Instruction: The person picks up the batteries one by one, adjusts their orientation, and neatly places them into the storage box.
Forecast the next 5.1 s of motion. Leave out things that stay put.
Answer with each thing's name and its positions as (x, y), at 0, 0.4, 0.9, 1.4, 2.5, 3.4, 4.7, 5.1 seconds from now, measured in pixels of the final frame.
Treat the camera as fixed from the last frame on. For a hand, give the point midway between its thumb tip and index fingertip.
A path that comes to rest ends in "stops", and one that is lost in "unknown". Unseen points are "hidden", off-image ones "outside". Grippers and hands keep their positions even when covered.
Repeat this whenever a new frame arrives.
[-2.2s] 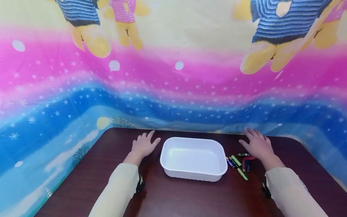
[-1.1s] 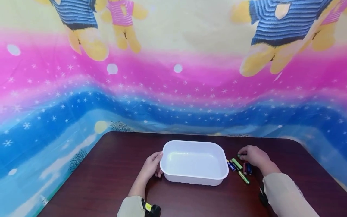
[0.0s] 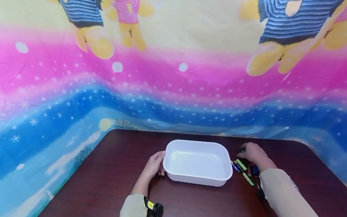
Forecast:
dark green battery: (242, 151) (240, 145) (231, 135) (221, 130) (205, 127) (192, 138) (178, 153) (177, 155)
right hand: (242, 153) (241, 146) (232, 135) (222, 130) (207, 127) (194, 139) (180, 154) (179, 156)

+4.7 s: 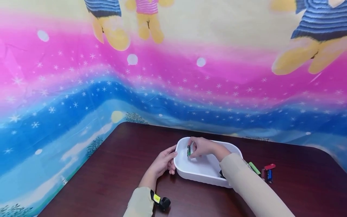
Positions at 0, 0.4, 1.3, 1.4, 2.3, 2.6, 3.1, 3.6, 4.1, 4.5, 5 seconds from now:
right hand: (191, 152) (190, 155) (189, 157) (189, 157) (194, 149) (202, 149) (220, 142) (237, 142) (258, 150) (268, 158) (272, 166)

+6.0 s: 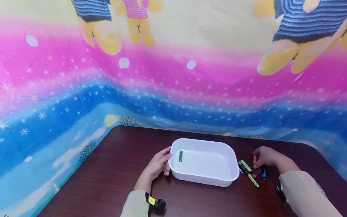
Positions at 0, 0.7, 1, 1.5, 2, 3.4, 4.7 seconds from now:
red battery: (255, 159) (251, 152) (247, 147) (241, 141) (232, 137) (203, 138) (185, 154)
right hand: (256, 161) (254, 155) (249, 149) (242, 143) (233, 138) (204, 140) (186, 158)

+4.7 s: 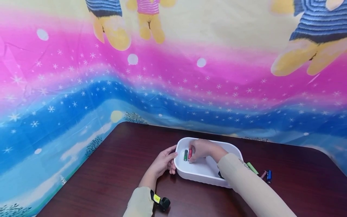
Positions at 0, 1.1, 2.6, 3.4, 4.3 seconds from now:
right hand: (192, 157) (189, 157) (242, 147) (272, 172) (271, 178)

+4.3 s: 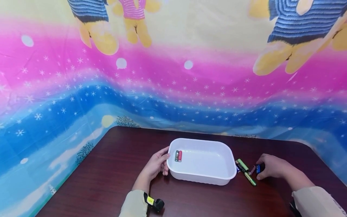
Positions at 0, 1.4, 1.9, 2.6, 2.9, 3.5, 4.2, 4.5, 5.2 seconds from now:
blue and black battery: (258, 169) (245, 149) (242, 147) (234, 143) (228, 142) (220, 139) (209, 139) (206, 138) (198, 143)
light green battery: (250, 178) (240, 182) (235, 185) stops
right hand: (259, 172) (246, 150) (243, 149) (235, 145) (229, 144) (221, 140) (211, 139) (208, 139) (199, 143)

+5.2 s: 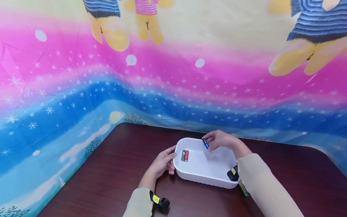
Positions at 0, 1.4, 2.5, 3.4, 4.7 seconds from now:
blue and black battery: (206, 143) (193, 154) (190, 155) stops
right hand: (207, 144) (193, 157) (189, 155) (222, 139) (262, 171)

